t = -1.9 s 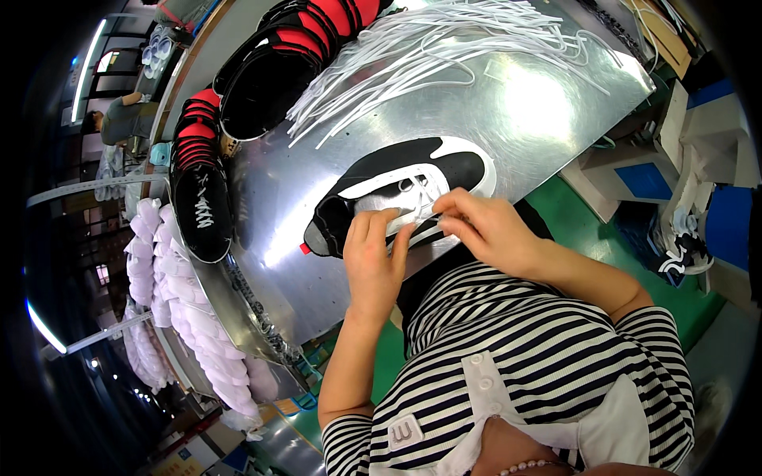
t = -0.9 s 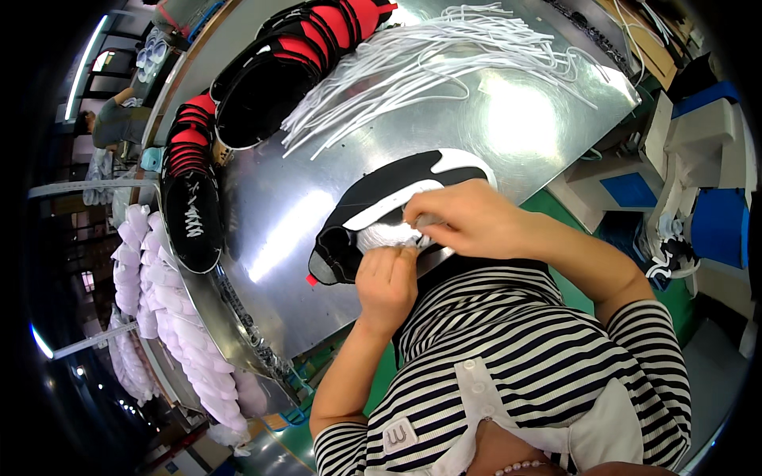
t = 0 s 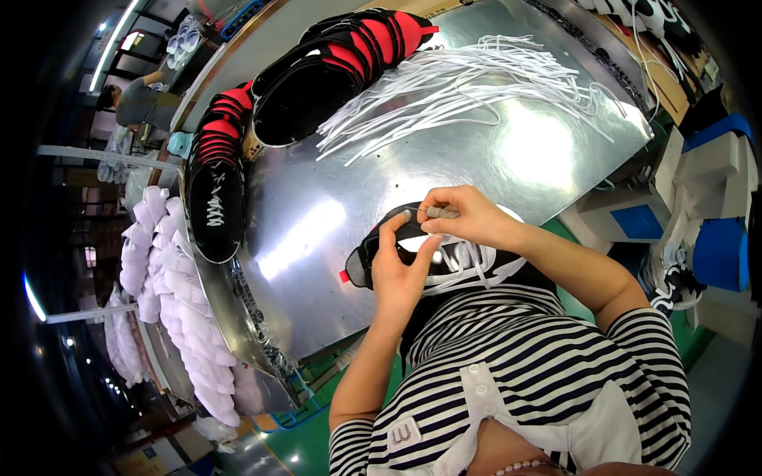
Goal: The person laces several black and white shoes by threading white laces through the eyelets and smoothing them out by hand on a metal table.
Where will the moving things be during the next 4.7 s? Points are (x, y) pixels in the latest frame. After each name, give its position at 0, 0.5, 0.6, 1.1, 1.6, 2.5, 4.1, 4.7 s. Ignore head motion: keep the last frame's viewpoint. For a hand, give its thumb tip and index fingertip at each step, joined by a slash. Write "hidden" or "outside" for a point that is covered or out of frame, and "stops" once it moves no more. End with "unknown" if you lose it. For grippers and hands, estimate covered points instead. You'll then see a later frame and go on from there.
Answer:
black and white shoe upper: (431, 250) (440, 250) (439, 253) (441, 242) (439, 225) (438, 219) (428, 199) (407, 183)
white shoelace: (467, 256) (471, 258) (470, 256) (468, 256) (454, 239) (463, 223) (455, 202) (452, 207)
small lacing awl: (439, 213) (451, 221) (455, 214) hidden hidden (467, 185) (486, 217) (500, 274)
left hand: (434, 241)/(407, 217) (450, 245)/(419, 216) (444, 249)/(420, 218) (442, 244)/(423, 214) (416, 224)/(402, 192) (422, 216)/(397, 179) (450, 232)/(445, 217) (426, 222)/(423, 208)
right hand: (425, 227)/(422, 220) (442, 236)/(442, 227) (450, 229)/(448, 220) (467, 242)/(471, 230) (460, 229)/(462, 217) (465, 191)/(465, 181) (463, 235)/(466, 229) (486, 280)/(484, 275)

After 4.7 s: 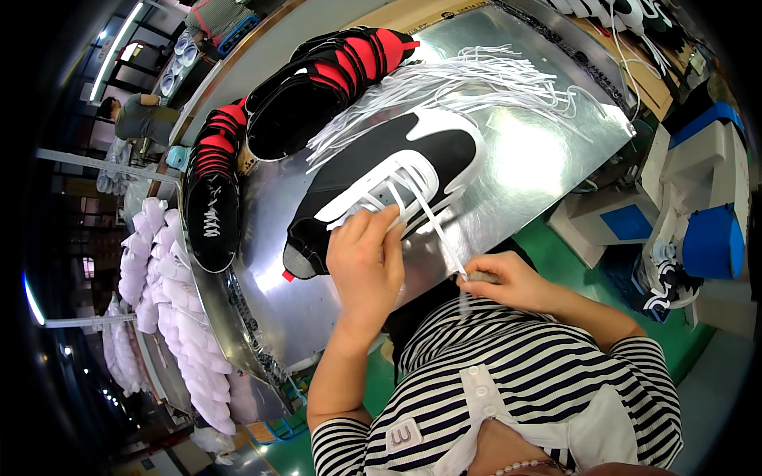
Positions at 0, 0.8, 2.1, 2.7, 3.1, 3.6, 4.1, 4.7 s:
black and white shoe upper: (383, 193) (405, 210) (401, 222) (416, 220) (409, 230) (405, 232) (409, 231) (414, 236)
white shoelace: (429, 214) (425, 205) (411, 238) (439, 225) (428, 228) (428, 230) (432, 231) (436, 235)
small lacing awl: (479, 277) (441, 194) hidden hidden (449, 206) (424, 196) (435, 199) (447, 202)
left hand: (402, 229)/(399, 215) (426, 227)/(410, 220) (421, 249)/(419, 244) (428, 258)/(425, 252) (411, 237)/(387, 212) (417, 223)/(391, 213) (418, 228)/(395, 215) (409, 233)/(389, 213)
right hand: (465, 283)/(463, 279) (433, 201)/(432, 188) (439, 235)/(425, 221) (505, 15)/(498, 0) (438, 223)/(432, 218) (417, 209)/(417, 200) (434, 216)/(439, 206) (440, 211)/(440, 201)

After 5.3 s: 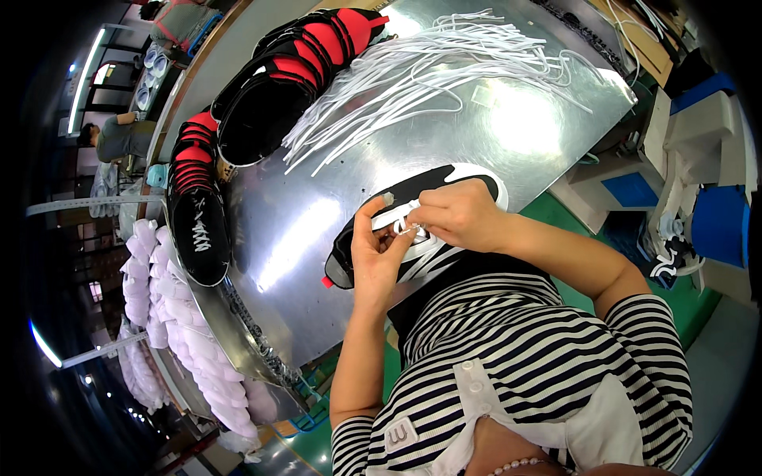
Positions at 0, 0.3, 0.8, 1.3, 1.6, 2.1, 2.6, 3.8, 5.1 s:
black and white shoe upper: (410, 221) (413, 205) (411, 210) (406, 214) (405, 213) (407, 212) (420, 226) (416, 234) (407, 224)
white shoelace: (412, 230) (412, 222) (424, 217) (415, 208) (411, 207) (417, 208) (435, 217) (429, 226) (420, 234)
small lacing awl: (439, 268) (438, 316) (483, 240) (445, 214) (438, 213) (432, 233) (450, 170) (451, 165) (435, 222)
left hand: (409, 228)/(388, 200) (386, 199)/(376, 186) (398, 223)/(373, 200) (411, 246)/(401, 238) (419, 239)/(401, 234) (422, 244)/(410, 229) (430, 254)/(422, 241) (420, 275)/(397, 252) (403, 211)/(407, 189)
right hand: (429, 224)/(417, 221) (429, 316)/(422, 318) (456, 253)/(448, 241) (423, 228)/(428, 227) (421, 224)/(424, 215) (431, 234)/(439, 226) (439, 175)/(439, 164) (447, 177)/(443, 169) (426, 236)/(424, 227)

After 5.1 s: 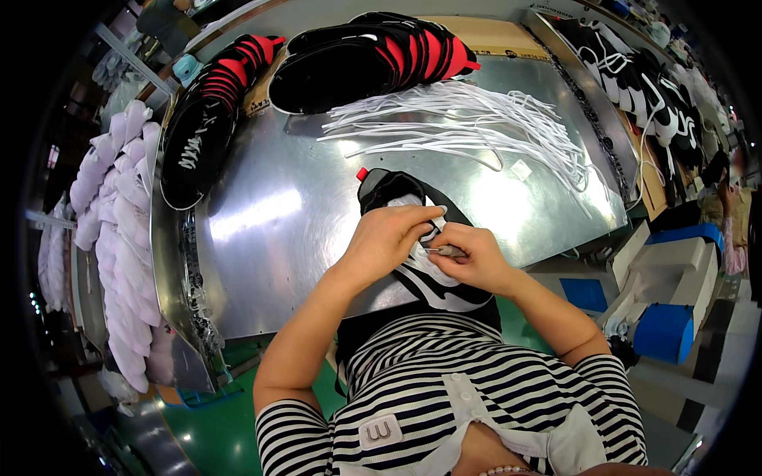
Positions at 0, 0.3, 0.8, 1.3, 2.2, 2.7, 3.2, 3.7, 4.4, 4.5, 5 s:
black and white shoe upper: (423, 242) (418, 240) (441, 244) (440, 251) (435, 251) (436, 251) (437, 252) (433, 255) (436, 251) (439, 248) (451, 249)
white shoelace: (429, 256) (428, 258) (447, 250) (447, 255) (443, 258) (444, 259) (445, 260) (441, 266) (444, 264) (446, 262) (460, 261)
small lacing awl: (446, 251) (460, 249) (471, 242) (472, 251) (465, 289) (475, 260) (476, 260) (478, 274) (477, 266) (483, 264) (493, 251)
left hand: (426, 229)/(439, 212) (428, 236)/(439, 217) (433, 232)/(435, 218) (433, 230)/(436, 217) (438, 235)/(442, 219) (438, 235)/(442, 222) (438, 233)/(442, 221) (439, 238)/(446, 225) (439, 248)/(448, 234) stops
right hand: (432, 260)/(435, 251) (442, 260)/(444, 253) (453, 249)/(456, 244) (453, 254)/(458, 253) (455, 294)/(453, 286) (457, 262)/(463, 255) (465, 263)/(472, 260) (461, 282)/(466, 281) (467, 279)/(461, 278) (471, 278)/(467, 277) (478, 259)/(476, 254)

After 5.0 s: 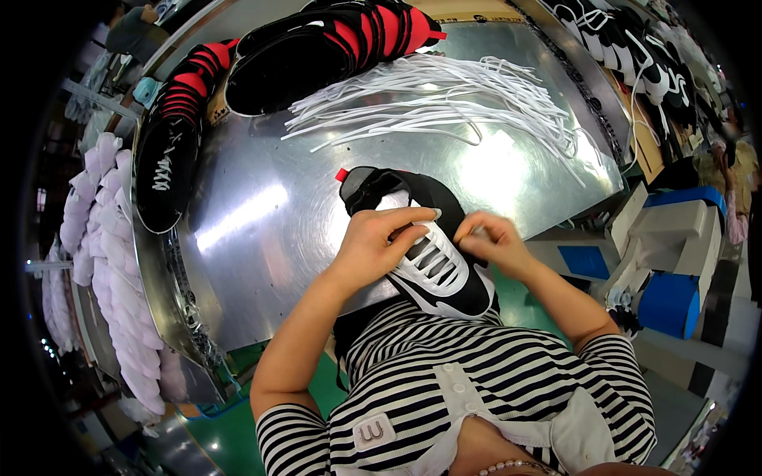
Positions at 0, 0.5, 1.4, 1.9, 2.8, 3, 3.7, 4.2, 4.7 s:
black and white shoe upper: (420, 248) (439, 229) (435, 232) (379, 227) (171, 182) stops
white shoelace: (432, 259) (442, 244) (444, 250) (391, 237) (171, 187) stops
small lacing awl: (479, 233) (491, 211) (463, 199) (445, 192) (413, 198) (416, 214) hidden hidden (403, 237)
black and white shoe upper: hidden hidden hidden hidden hidden hidden (256, 145) (282, 239) (315, 237)
white shoelace: hidden hidden hidden hidden hidden hidden hidden (334, 119) (511, 196)
stack of black and red shoe uppers: (327, 54) (327, 54) (327, 54) (327, 54) (327, 54) (323, 44) (308, 64) stops
left hand: (422, 232)/(429, 216) (430, 258)/(427, 244) (400, 256)/(374, 228) (337, 270)/(331, 232) (304, 58)/(306, 12) (276, 47)/(298, 7) (211, 183)/(204, 184) (382, 271)/(374, 240) (295, 244)/(285, 235)
right hand: (462, 243)/(461, 238) (478, 213)/(468, 201) (481, 216)/(454, 197) (429, 205)/(427, 199) (394, 204)/(395, 197) (397, 222)/(397, 214) (329, 156)/(327, 147) outside (384, 246)/(380, 248)

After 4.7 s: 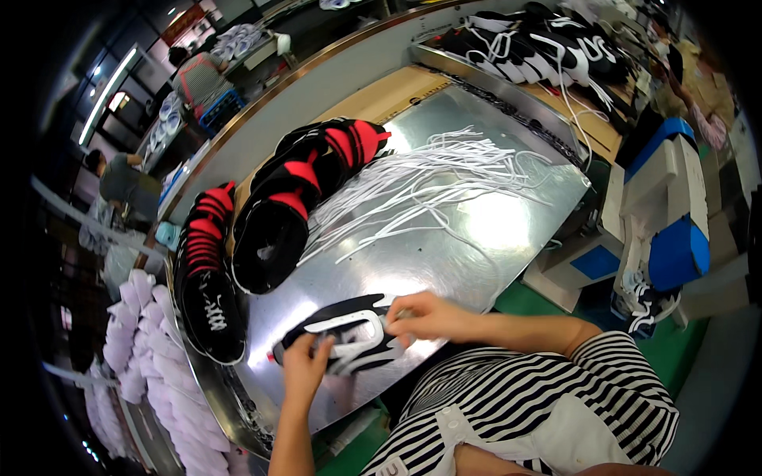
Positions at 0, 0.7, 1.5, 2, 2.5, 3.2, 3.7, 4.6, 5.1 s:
small lacing awl: (405, 314) (404, 292) (403, 305) (417, 280) (396, 262) (405, 321) (492, 327) (390, 268) hidden
black and white shoe upper: (345, 333) (362, 318) (360, 333) (350, 345) (342, 326) (333, 310) (352, 309) (360, 320) (361, 318)
white shoelace: (476, 252) (468, 287) (440, 338) (435, 345) (423, 341) (376, 316) (439, 315) (390, 300) (388, 296)
left hand: (330, 342)/(321, 337) (371, 306)/(392, 293) (376, 312)/(379, 302) (369, 326)/(377, 318) (338, 309)/(355, 318) (342, 336)/(335, 331) (364, 329)/(355, 321) (387, 311)/(376, 317) (383, 306)/(371, 316)
right hand: (392, 325)/(391, 327) (388, 302)/(392, 289) (400, 308)/(399, 301) (407, 292)/(400, 274) (378, 293)/(382, 271) (394, 333)/(397, 327) (479, 348)/(475, 344) (378, 278)/(380, 270) (404, 316)/(409, 310)

